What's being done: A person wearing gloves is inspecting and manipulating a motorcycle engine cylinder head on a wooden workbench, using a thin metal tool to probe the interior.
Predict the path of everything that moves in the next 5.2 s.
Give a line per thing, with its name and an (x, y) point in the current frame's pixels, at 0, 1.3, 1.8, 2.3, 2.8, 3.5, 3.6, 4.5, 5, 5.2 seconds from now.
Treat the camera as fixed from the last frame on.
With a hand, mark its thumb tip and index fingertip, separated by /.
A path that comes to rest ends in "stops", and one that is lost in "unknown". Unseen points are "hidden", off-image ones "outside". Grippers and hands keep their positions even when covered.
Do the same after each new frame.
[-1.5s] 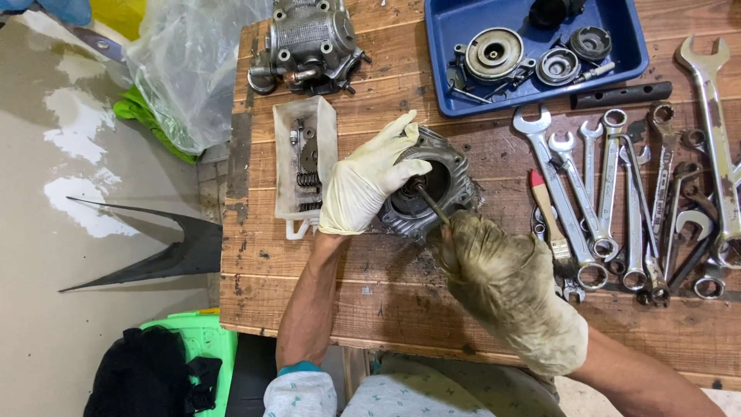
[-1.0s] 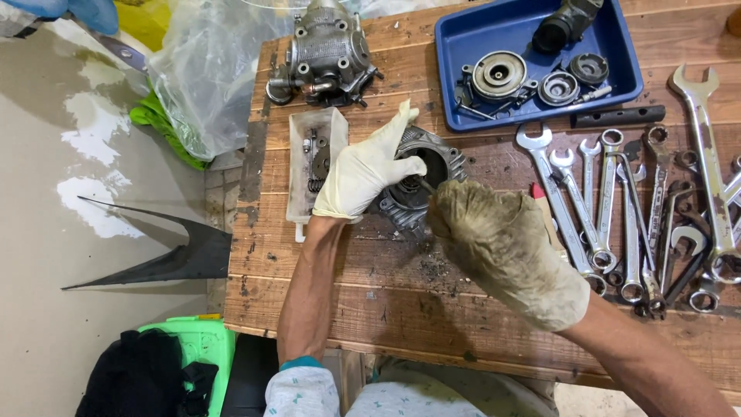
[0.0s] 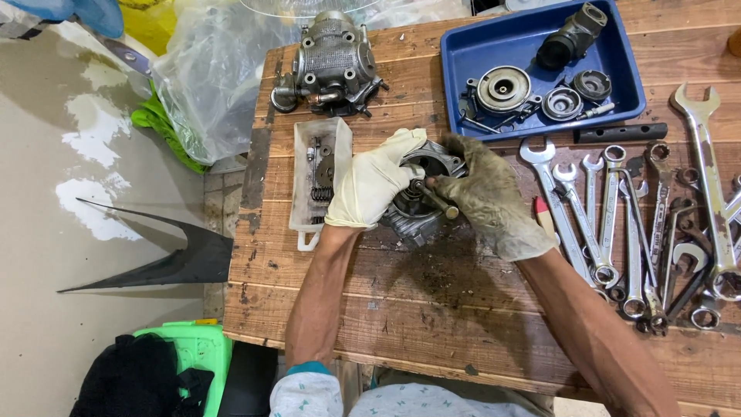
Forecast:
grey metal engine cylinder head: (421, 191) (417, 194) (418, 195) (419, 194) (419, 192) (413, 191) (414, 189) (412, 190) (410, 183) (406, 181)
long thin metal bolt tool: (437, 199) (445, 211) (443, 209) (440, 209) (436, 205) (435, 196) (434, 192) (428, 189) (425, 178) (422, 176)
left hand: (421, 174)/(426, 135) (421, 154)/(431, 140) (426, 162)/(431, 142) (432, 167)/(433, 141) (435, 172)/(434, 141) (424, 176)/(424, 128) (424, 177)/(424, 126) (411, 166)/(425, 130) (416, 152)/(408, 106) (395, 131)/(401, 110)
right hand: (427, 176)/(444, 132) (444, 199)/(436, 185) (436, 202)/(436, 187) (423, 200)/(426, 194) (421, 192)/(427, 190) (443, 180)/(448, 160) (444, 176)/(451, 153) (424, 198)/(434, 187) (417, 194)/(410, 173) (409, 201)/(397, 181)

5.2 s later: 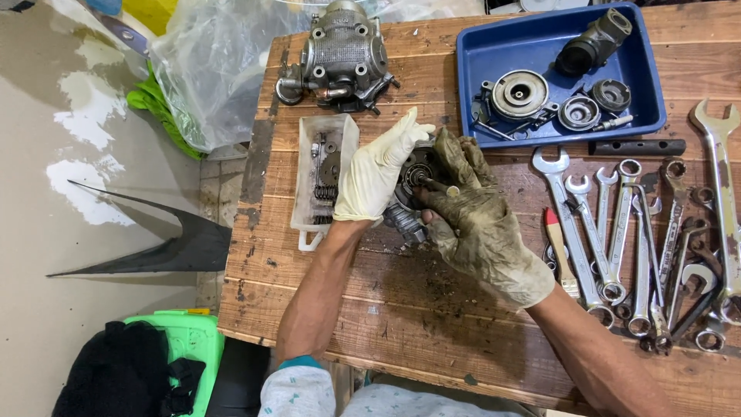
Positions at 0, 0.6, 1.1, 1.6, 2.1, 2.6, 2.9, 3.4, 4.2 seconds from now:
grey metal engine cylinder head: (419, 189) (423, 191) (429, 194) (432, 195) (441, 210) (459, 236) (462, 245) (468, 245) (461, 235)
long thin metal bolt tool: (437, 185) (439, 192) (447, 206) (447, 202) (461, 231) (475, 266) (482, 278) (490, 287) (489, 288)
left hand: (411, 137)/(418, 114) (408, 135)/(432, 120) (395, 138)/(410, 118) (406, 147)/(429, 129) (420, 161)/(439, 142) (426, 194)/(420, 148) (430, 206)/(418, 157) (444, 206)/(428, 162) (459, 287)/(434, 210)
right hand: (422, 211)/(410, 188) (427, 213)/(415, 195) (461, 233)/(464, 183) (466, 237)/(467, 216) (464, 272)/(461, 249) (499, 343)/(504, 293) (508, 315)/(507, 297) (510, 317)/(505, 301) (493, 328)/(497, 301)

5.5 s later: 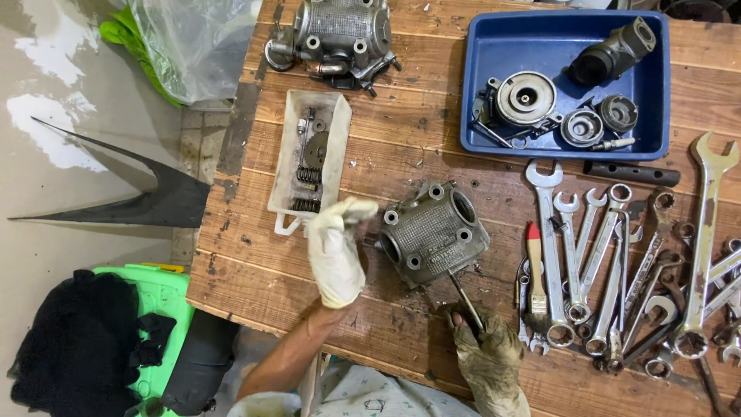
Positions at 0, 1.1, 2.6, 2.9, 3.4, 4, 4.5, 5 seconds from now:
grey metal engine cylinder head: (431, 234) (433, 236) (429, 208) stops
long thin metal bolt tool: (465, 300) (471, 298) (474, 265) stops
left hand: (336, 224)/(368, 211) (383, 246)/(389, 229) (350, 227)/(364, 224) (344, 229)/(358, 218) (339, 234)/(356, 217) (337, 239)/(346, 218) (342, 255)/(353, 233) (369, 276)/(379, 252)
right hand: (460, 317)/(468, 309) (460, 325)/(478, 326) (472, 275)/(496, 261) (463, 276)/(490, 257) (469, 284)/(492, 261) (475, 287)/(509, 261) (455, 297)/(469, 295) (397, 297)/(409, 285)

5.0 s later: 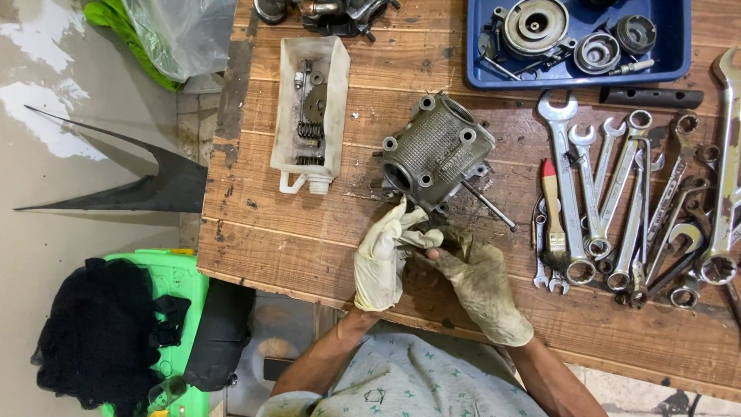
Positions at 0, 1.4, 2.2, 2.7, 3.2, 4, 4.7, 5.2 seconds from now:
left hand: (381, 223)/(389, 201) (410, 270)/(423, 194) (371, 220)/(378, 179) (362, 220)/(385, 183) (366, 227)/(390, 195) (360, 224)/(399, 209) (371, 226)/(398, 207) (426, 255)/(439, 228)
right hand: (411, 241)/(423, 230) (414, 245)/(421, 237) (446, 244)/(433, 232) (434, 260)/(438, 247) (428, 261)/(436, 253) (440, 269)/(459, 261) (448, 265)/(452, 261) (442, 276)/(446, 276)

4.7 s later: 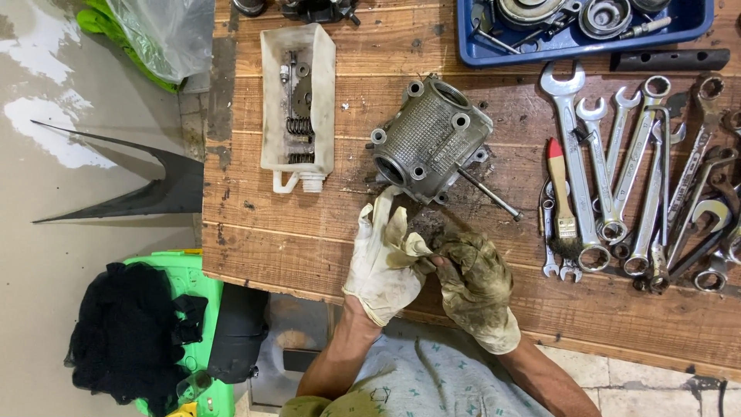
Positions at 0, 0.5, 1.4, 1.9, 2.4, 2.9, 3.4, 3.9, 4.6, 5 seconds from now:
grey metal engine cylinder head: (430, 138) (430, 138) (430, 138) (430, 138) (436, 136) (440, 136) (440, 136) (441, 136) (447, 132) (440, 131)
long thin metal bolt tool: (489, 192) (489, 192) (489, 192) (489, 192) (484, 186) (468, 198) (467, 199) (463, 192) stops
left hand: (366, 218)/(393, 197) (422, 247)/(434, 218) (355, 241)/(387, 183) (353, 198)/(370, 200) (404, 141)/(386, 105) (396, 114)/(403, 96) (396, 114)/(405, 100) (398, 117)/(407, 98) (471, 142)/(435, 88) (470, 140)/(442, 88)
right hand: (445, 256)/(449, 252) (441, 267)/(446, 267) (408, 269)/(414, 256) (462, 245)/(464, 249) (506, 212)/(505, 191) (466, 219)/(499, 213) (477, 226)/(494, 229) (475, 219)/(480, 221) (466, 216)/(473, 198) (471, 232)/(470, 204)

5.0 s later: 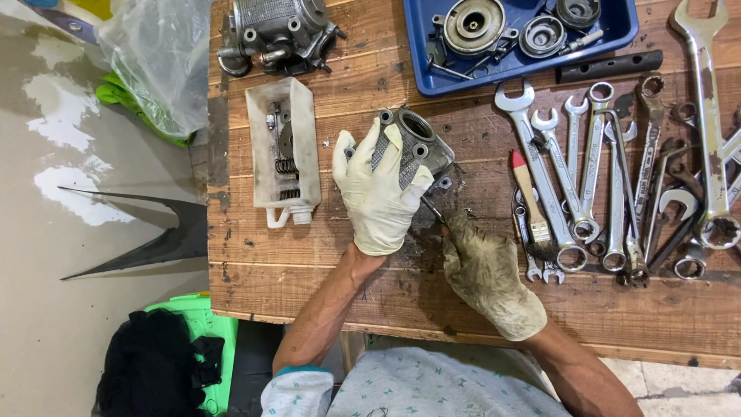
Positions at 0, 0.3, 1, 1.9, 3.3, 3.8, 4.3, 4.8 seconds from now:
left hand: (431, 165)/(398, 124) (388, 187)/(375, 117) (399, 150)/(381, 119) (398, 187)/(390, 153) (403, 187)/(395, 155) (404, 187)/(395, 154) (407, 190)/(387, 153) (403, 186)/(393, 152)
right hand: (451, 248)/(446, 222) (450, 244)/(446, 222) (438, 243)/(446, 217) (455, 241)/(464, 236) (459, 250)/(470, 244) (450, 247)/(464, 242) (452, 244)/(462, 254) (453, 245)/(465, 245)

